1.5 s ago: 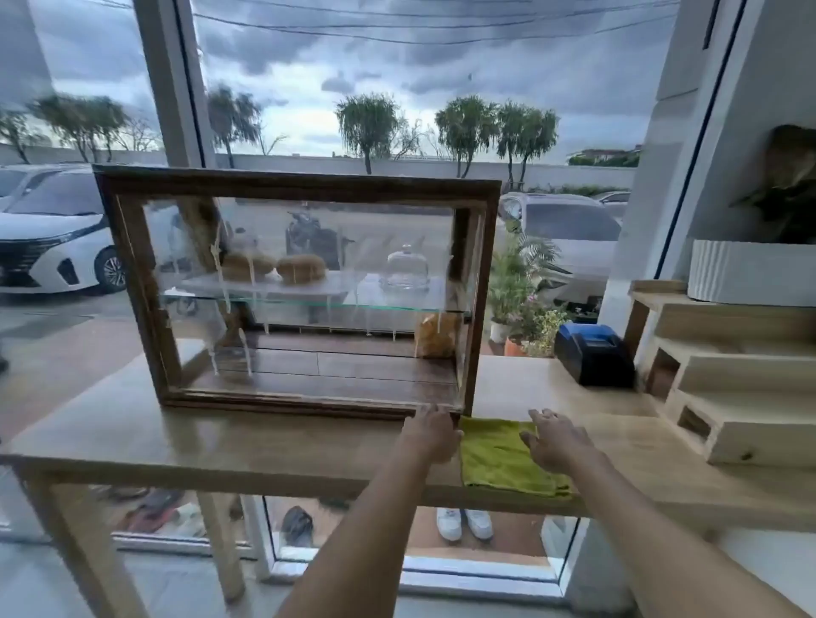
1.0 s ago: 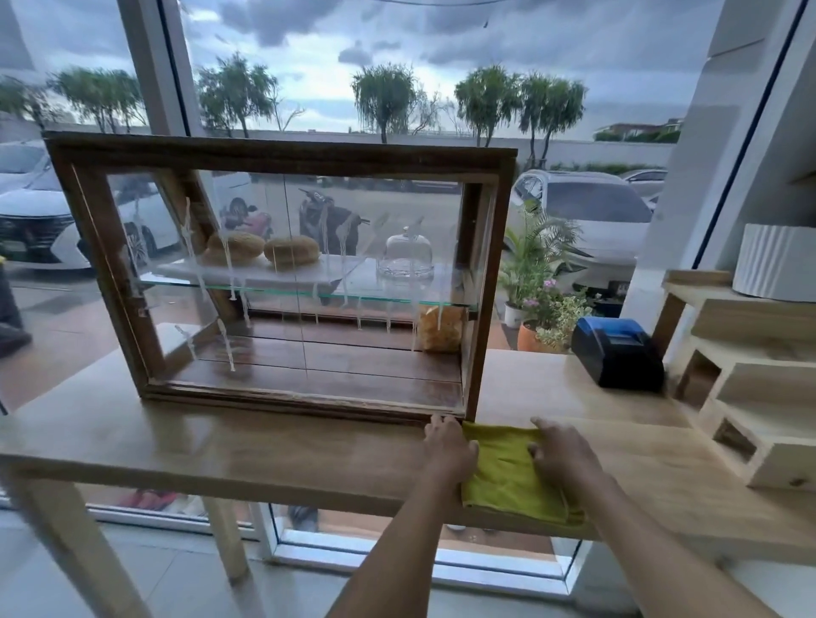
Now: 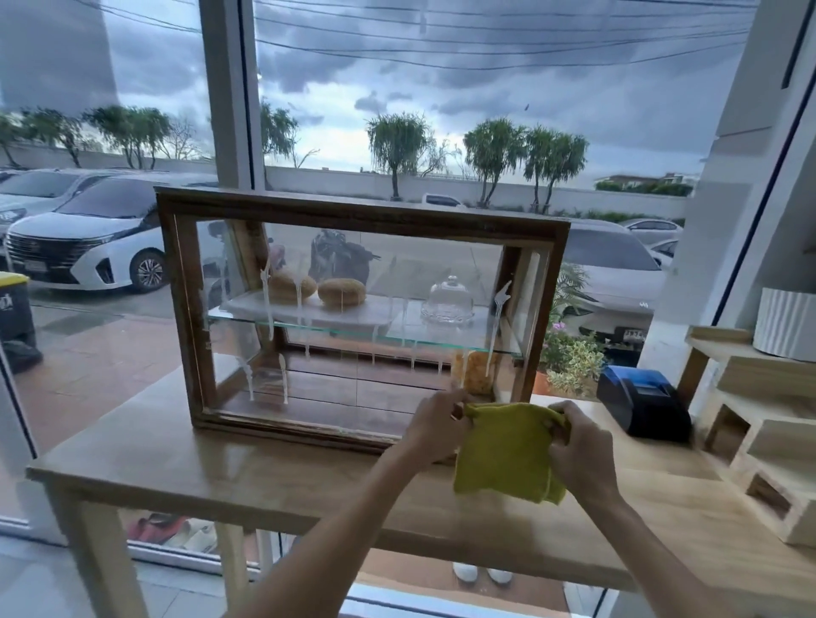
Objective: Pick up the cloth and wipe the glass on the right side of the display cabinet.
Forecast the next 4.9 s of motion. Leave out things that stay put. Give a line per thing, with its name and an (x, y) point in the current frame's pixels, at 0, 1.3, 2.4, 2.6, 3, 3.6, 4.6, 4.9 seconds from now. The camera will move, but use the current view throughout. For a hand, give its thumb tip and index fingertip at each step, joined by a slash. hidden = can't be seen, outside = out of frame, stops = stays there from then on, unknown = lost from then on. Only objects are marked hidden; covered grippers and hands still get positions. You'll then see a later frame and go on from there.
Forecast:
yellow cleaning cloth: (510, 451) (525, 295) (496, 327) (492, 347) (485, 390) (501, 381) (496, 385) (495, 422)
left hand: (467, 420)/(478, 412) (444, 241)/(442, 206) (459, 241)/(443, 201) (459, 241)/(443, 204) (459, 242)/(440, 209) stops
right hand: (557, 432)/(543, 415) (505, 293)/(525, 265) (461, 343)/(475, 302) (459, 361)/(470, 321) (452, 406)/(456, 368) (482, 391)/(462, 377) (467, 385)/(487, 351) (480, 436)/(459, 400)

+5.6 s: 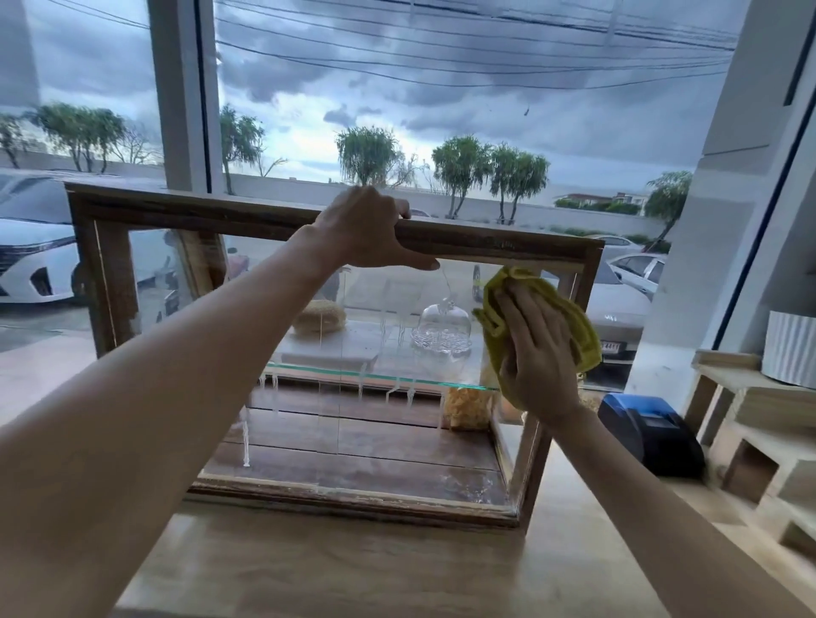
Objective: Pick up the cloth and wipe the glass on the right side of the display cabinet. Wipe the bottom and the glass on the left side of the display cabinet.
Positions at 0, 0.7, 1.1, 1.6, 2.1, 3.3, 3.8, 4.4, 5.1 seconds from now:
yellow cleaning cloth: (535, 325) (486, 325) (471, 409) (461, 476) (468, 452) (465, 433) (463, 455) (475, 305) (421, 370)
left hand: (441, 261)/(405, 215) (434, 261)/(395, 222) (432, 259)/(397, 220) (434, 260)/(398, 217) (436, 262)/(397, 221) (433, 259)/(395, 222) (419, 261)/(390, 218) (394, 254)/(366, 218) (395, 258)/(362, 225)
right hand: (501, 323)/(506, 287) (450, 345)/(432, 300) (447, 436)/(421, 395) (453, 510)/(417, 470) (455, 466)/(423, 451) (460, 455)/(418, 424) (452, 469)/(418, 452) (438, 317)/(424, 280) (408, 392)/(373, 355)

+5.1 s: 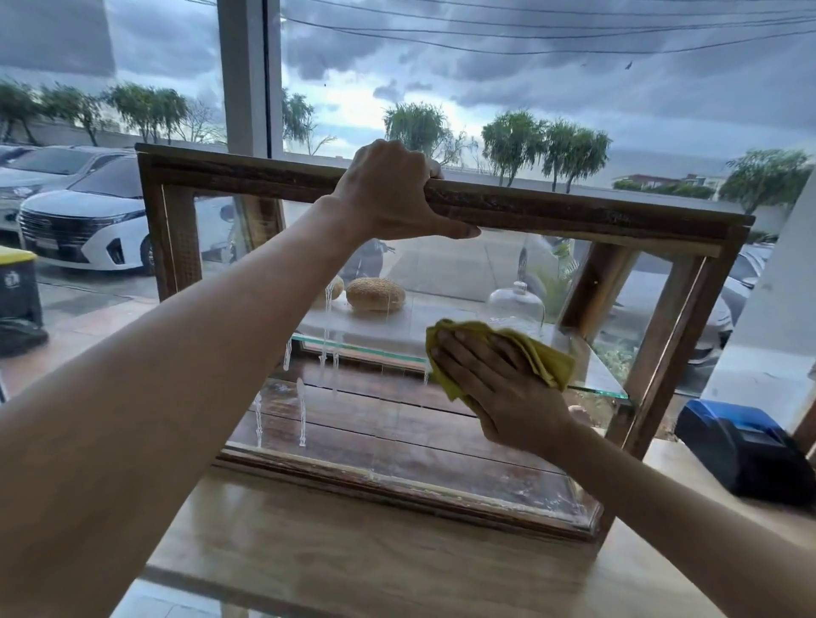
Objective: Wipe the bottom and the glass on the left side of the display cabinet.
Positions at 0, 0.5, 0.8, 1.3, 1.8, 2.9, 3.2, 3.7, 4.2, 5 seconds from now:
yellow cleaning cloth: (495, 361) (474, 481) (494, 437) (544, 288) (496, 364) (502, 365) (494, 294) (452, 291) (426, 398) (467, 483)
right hand: (477, 384)/(442, 341) (475, 495)/(433, 474) (494, 444)/(448, 430) (514, 301)/(478, 259) (491, 386)/(448, 350) (497, 372)/(456, 350) (468, 312)/(440, 270) (430, 308)/(399, 262) (434, 414)/(386, 384) (468, 489)/(434, 482)

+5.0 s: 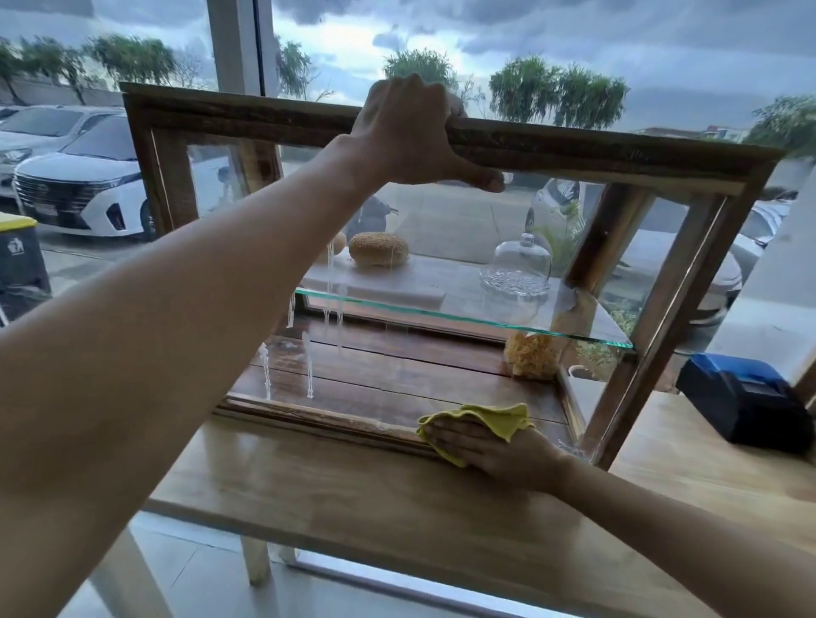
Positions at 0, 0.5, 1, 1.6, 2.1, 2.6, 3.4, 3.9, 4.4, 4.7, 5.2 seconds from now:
yellow cleaning cloth: (472, 431) (556, 448) (613, 468) (669, 304) (618, 423) (605, 504) (495, 500) (431, 467) (430, 456) (432, 431) (441, 349)
left hand: (506, 179)/(455, 136) (511, 184)/(451, 138) (510, 184)/(454, 136) (523, 185)/(471, 138) (526, 180)/(470, 136) (536, 181)/(472, 137) (526, 178)/(471, 132) (523, 179)/(462, 139) stops
right hand: (472, 436)/(439, 430) (561, 457)/(517, 439) (617, 477)/(569, 455) (649, 329)/(639, 264) (592, 429)/(605, 385) (572, 531)/(584, 476) (448, 532)/(477, 469) (404, 481)/(393, 423) (405, 463)/(392, 453) (409, 436)/(399, 413) (424, 360)/(416, 326)

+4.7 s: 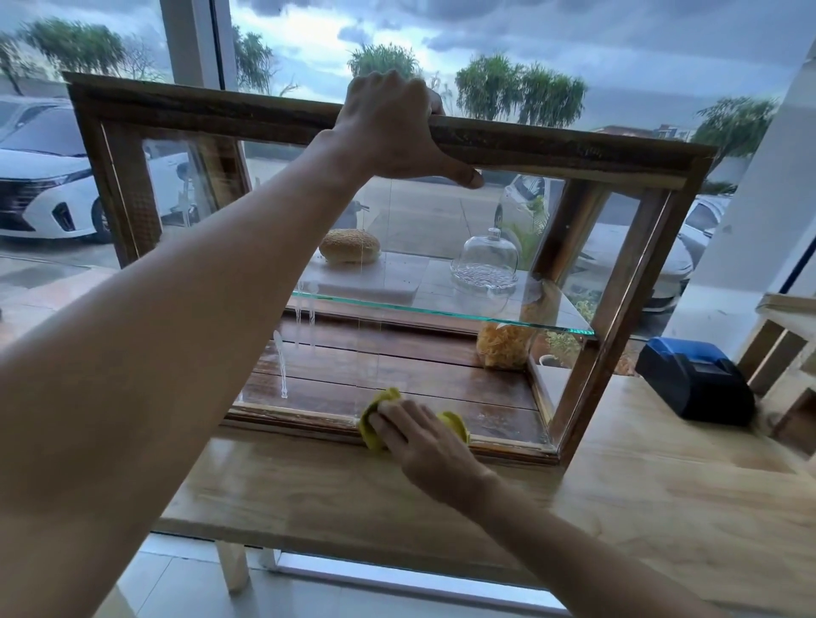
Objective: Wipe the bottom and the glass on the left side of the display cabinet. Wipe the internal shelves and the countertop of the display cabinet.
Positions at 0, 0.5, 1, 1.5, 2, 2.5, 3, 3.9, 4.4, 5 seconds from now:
yellow cleaning cloth: (407, 423) (413, 342) (395, 424) (469, 445) (559, 461) (587, 479) (474, 398) (374, 419) (387, 238) (324, 197)
left hand: (485, 174)/(430, 127) (485, 178)/(430, 133) (484, 178)/(429, 131) (485, 175)/(427, 130) (486, 176)/(431, 128) (487, 174)/(428, 132) (483, 175)/(429, 126) (388, 159)/(376, 107) (252, 144)/(257, 95) (215, 139)/(230, 95)
right hand: (384, 430)/(374, 408) (397, 355)/(388, 321) (395, 437)/(362, 416) (464, 450)/(434, 430) (549, 469)/(522, 442) (571, 480)/(554, 452) (469, 399)/(446, 380) (381, 430)/(349, 404) (401, 238)/(399, 203) (308, 213)/(311, 163)

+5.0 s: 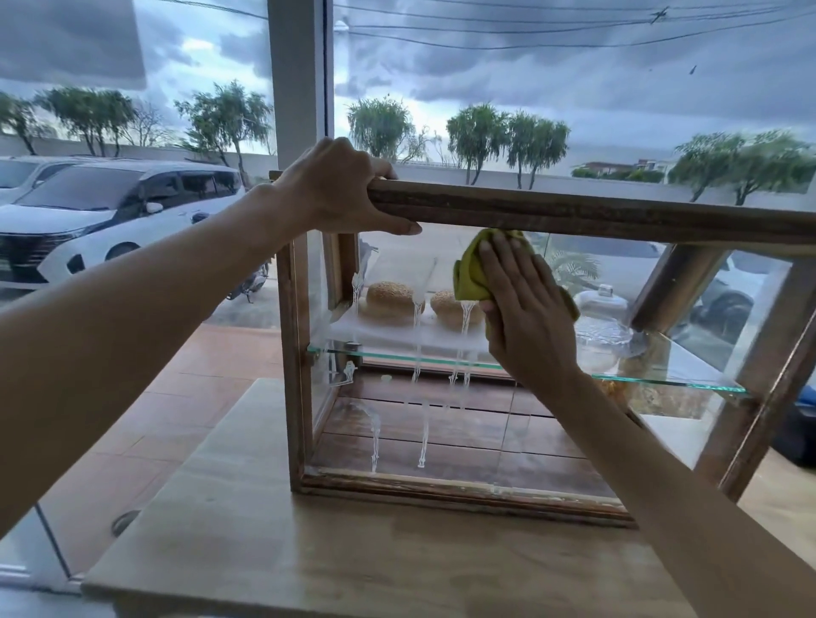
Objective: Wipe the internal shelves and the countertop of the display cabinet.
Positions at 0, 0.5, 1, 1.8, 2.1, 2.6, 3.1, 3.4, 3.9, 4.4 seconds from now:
yellow cleaning cloth: (505, 274) (464, 336) (452, 462) (508, 263) (491, 275) (466, 423) (462, 471) (492, 310) (437, 279) (412, 384)
right hand: (488, 289)/(490, 243) (463, 354)/(441, 316) (453, 468)/(422, 445) (523, 268)/(481, 248) (493, 290)/(463, 257) (479, 428)/(437, 403) (458, 475)/(430, 458) (510, 320)/(466, 294) (451, 292)/(411, 264) (429, 392)/(384, 370)

